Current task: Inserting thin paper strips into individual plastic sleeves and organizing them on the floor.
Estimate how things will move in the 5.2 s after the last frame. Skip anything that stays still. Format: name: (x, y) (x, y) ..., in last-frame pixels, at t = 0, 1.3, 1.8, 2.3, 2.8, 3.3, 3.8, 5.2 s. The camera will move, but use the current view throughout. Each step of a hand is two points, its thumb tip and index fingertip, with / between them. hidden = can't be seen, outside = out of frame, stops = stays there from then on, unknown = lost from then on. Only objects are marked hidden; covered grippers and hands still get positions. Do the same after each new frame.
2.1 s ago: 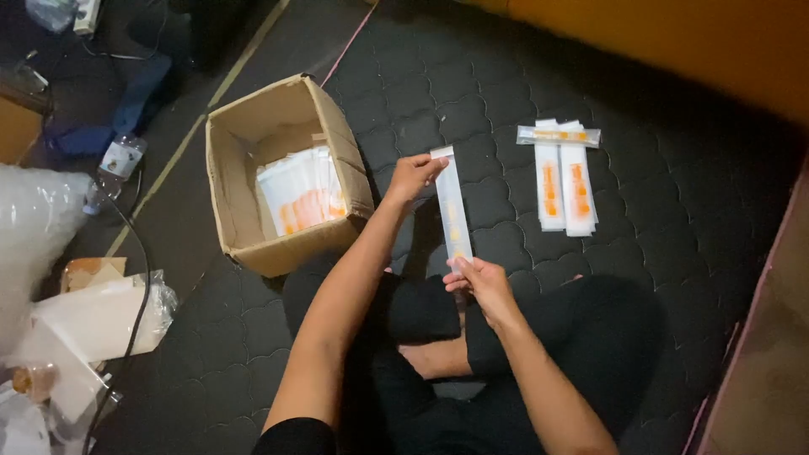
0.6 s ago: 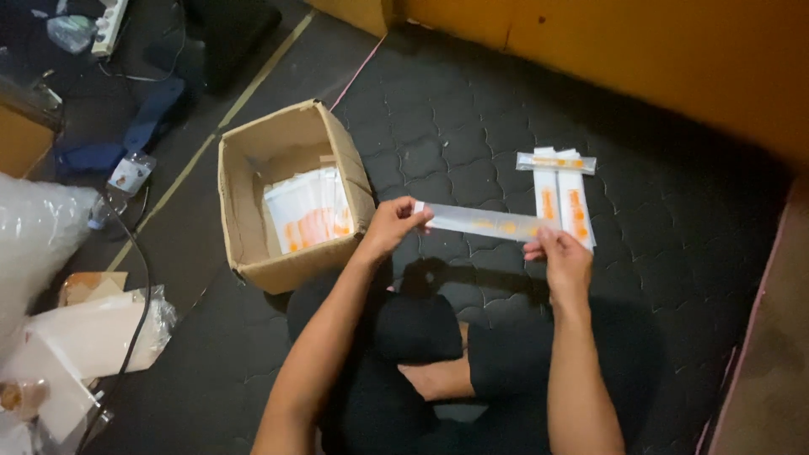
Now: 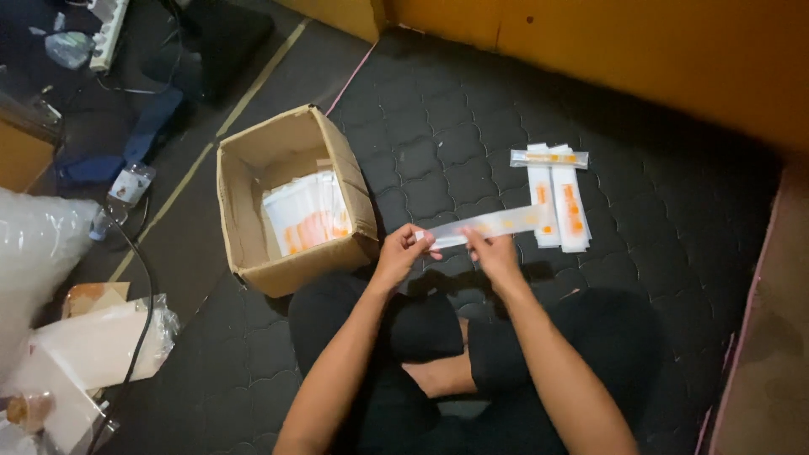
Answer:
clear plastic sleeve with orange print: (484, 226) (475, 225) (480, 230) (459, 249) (456, 229) (452, 252) (448, 262) (461, 236)
left hand: (435, 239)/(433, 236) (425, 237)/(424, 234) (447, 273)/(451, 270) (444, 210)/(445, 209) (433, 176)/(437, 176) (436, 193)/(437, 194) (443, 202)/(444, 201) (458, 205)/(455, 222)
right hand: (464, 225)/(464, 241) (528, 208)/(522, 224) (504, 180)/(501, 185) (450, 216)/(450, 225) (467, 243)/(454, 250) (464, 296)/(454, 296) (449, 304)/(439, 303) (463, 219)/(448, 224)

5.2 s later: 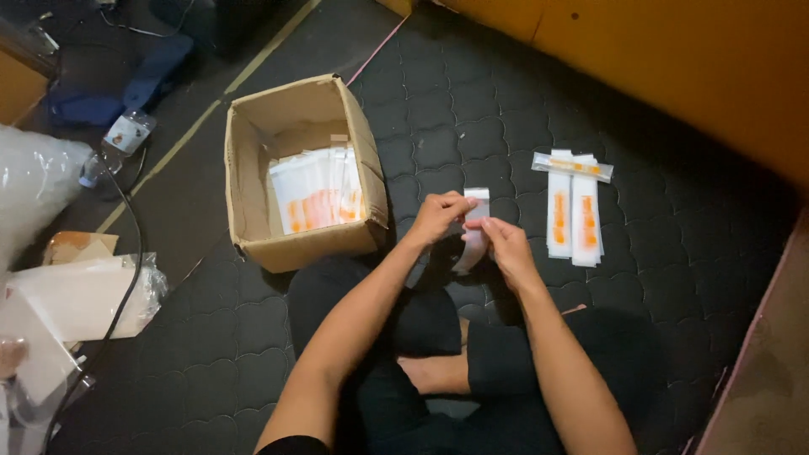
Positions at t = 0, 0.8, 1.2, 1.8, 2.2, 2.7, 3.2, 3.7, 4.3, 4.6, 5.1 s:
clear plastic sleeve with orange print: (475, 235) (462, 247) (466, 241) (460, 232) (481, 218) (558, 218) (549, 219) (540, 203) (551, 199) (557, 201) (557, 201)
left hand: (477, 202)/(471, 219) (455, 193)/(456, 206) (450, 188)/(451, 198) (457, 197)/(457, 205) (458, 198)/(460, 197) (466, 241)/(458, 240) (467, 214)/(466, 209) (524, 167)/(523, 157) (534, 165)/(531, 160) (534, 170)/(538, 139) (490, 166)/(493, 152)
right hand: (481, 218)/(464, 220) (462, 310)/(454, 307) (466, 301)/(474, 305) (451, 269)/(474, 262) (473, 231)/(487, 223) (554, 216)/(566, 219) (553, 207)/(562, 212) (535, 201)/(544, 205) (546, 190)/(556, 193) (577, 185)/(603, 191) (552, 174)/(571, 160)

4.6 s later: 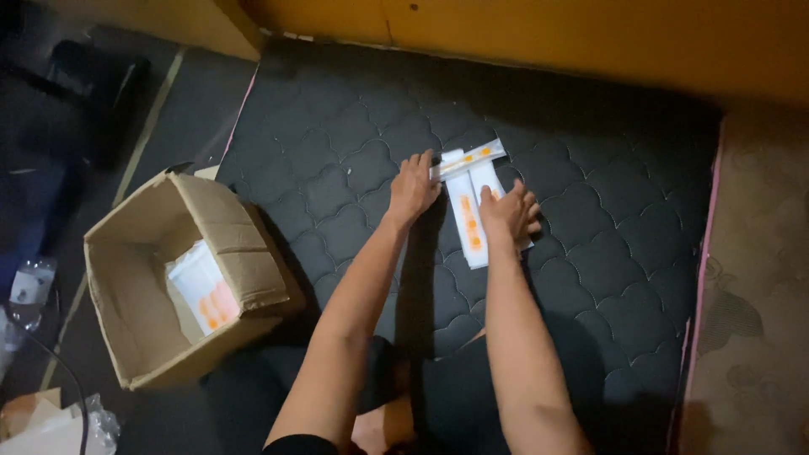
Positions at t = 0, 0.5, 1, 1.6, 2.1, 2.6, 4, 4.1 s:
clear plastic sleeve with orange print: hidden hidden hidden hidden (250, 262) (227, 247) (348, 293) (385, 304)
left hand: (438, 186)/(430, 154) (363, 223)/(361, 207) (195, 256)/(184, 250) (249, 281)/(236, 267) (216, 276)/(212, 269) (178, 266)/(198, 270) (294, 308)/(305, 295) (354, 308)/(354, 311)
right hand: (484, 188)/(515, 183) (443, 197)/(455, 177) (170, 266)/(165, 262) (255, 287)/(267, 279) (258, 259)/(270, 252) (244, 232)/(249, 230) (378, 329)/(362, 311) (348, 319)/(355, 326)

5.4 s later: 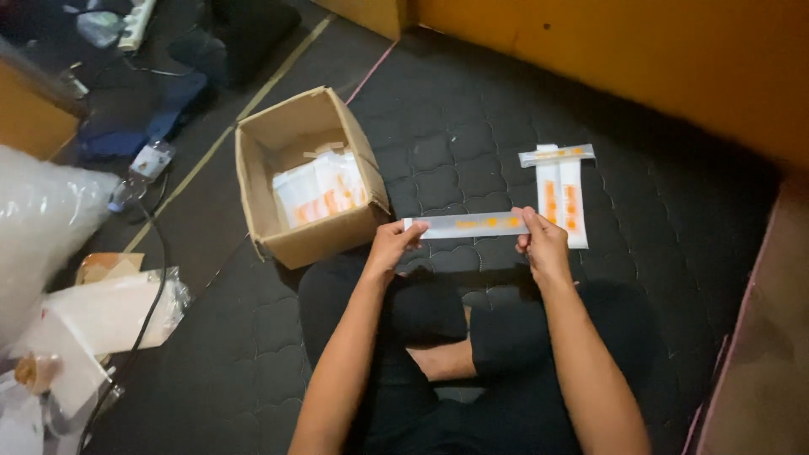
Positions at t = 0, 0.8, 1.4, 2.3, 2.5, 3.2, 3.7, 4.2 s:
clear plastic sleeve with orange print: (468, 225) (464, 219) (490, 242) (466, 253) (464, 248) (453, 243) (453, 243) (474, 222)
left hand: (425, 225)/(424, 230) (423, 215)/(418, 227) (472, 290)/(478, 279) (464, 192)/(464, 192) (465, 187)/(464, 188) (455, 183)/(453, 182) (453, 184)/(451, 183) (436, 179)/(436, 177)
right hand: (525, 209)/(520, 209) (515, 214)/(515, 218) (505, 192)/(501, 190) (465, 266)/(451, 271) (460, 277)/(443, 282) (452, 286)/(434, 292) (452, 287)/(434, 293) (504, 261)/(496, 253)

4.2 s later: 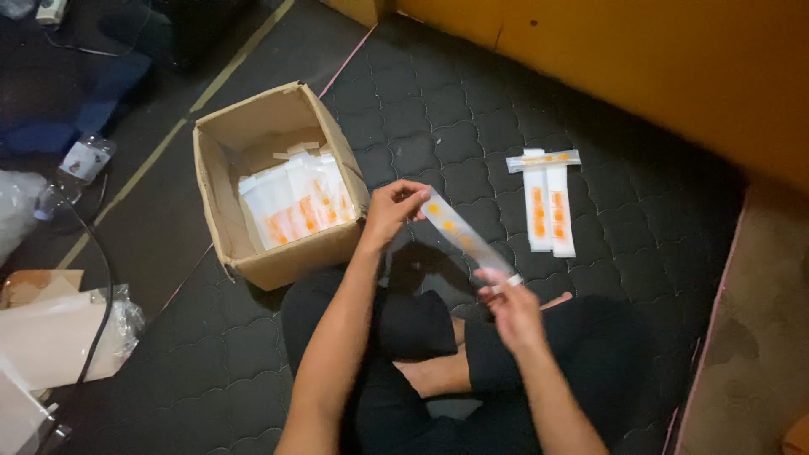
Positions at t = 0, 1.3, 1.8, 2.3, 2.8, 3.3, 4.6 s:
clear plastic sleeve with orange print: (468, 238) (477, 234) (477, 234) (476, 233) (475, 234) (491, 241) (455, 253)
left hand: (428, 193)/(428, 189) (420, 239)/(422, 238) (420, 237)/(419, 236) (424, 230)/(421, 227) (420, 232)/(417, 228) (451, 304)/(458, 296) (454, 192)/(446, 211)
right hand: (499, 277)/(489, 268) (536, 221)/(536, 227) (536, 224)/(535, 231) (535, 230)/(533, 233) (532, 230)/(528, 234) (514, 202)/(508, 203) (460, 298)/(446, 300)

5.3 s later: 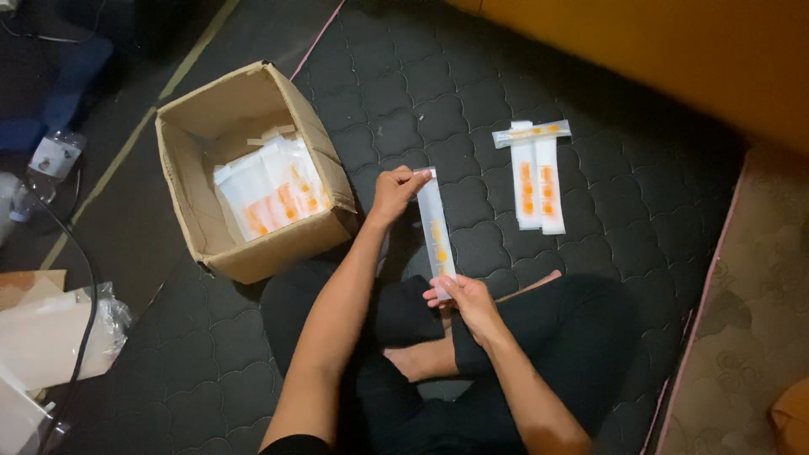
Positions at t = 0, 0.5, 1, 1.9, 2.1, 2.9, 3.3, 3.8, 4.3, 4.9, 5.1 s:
clear plastic sleeve with orange print: (436, 233) (436, 232) (460, 217) (480, 222) (475, 222) (452, 224) (447, 225) (446, 224) (440, 219) (458, 209) (455, 200)
left hand: (432, 173)/(418, 198) (433, 174)/(419, 196) (419, 170)/(415, 183) (432, 226)/(429, 221) (429, 227)/(426, 226) (398, 230)/(397, 231) (393, 230)/(392, 234) (392, 230)/(389, 236) (386, 223)/(382, 227) (395, 229)/(371, 204) (417, 231)/(424, 245)
right hand: (443, 278)/(432, 280) (443, 278)/(432, 280) (495, 252)/(489, 264) (449, 223)/(448, 234) (427, 224)/(423, 240) (497, 202)/(488, 204) (500, 205)/(496, 205) (500, 205)/(495, 206) (495, 214)/(489, 207) (499, 213)/(470, 198) (445, 246)/(426, 223)

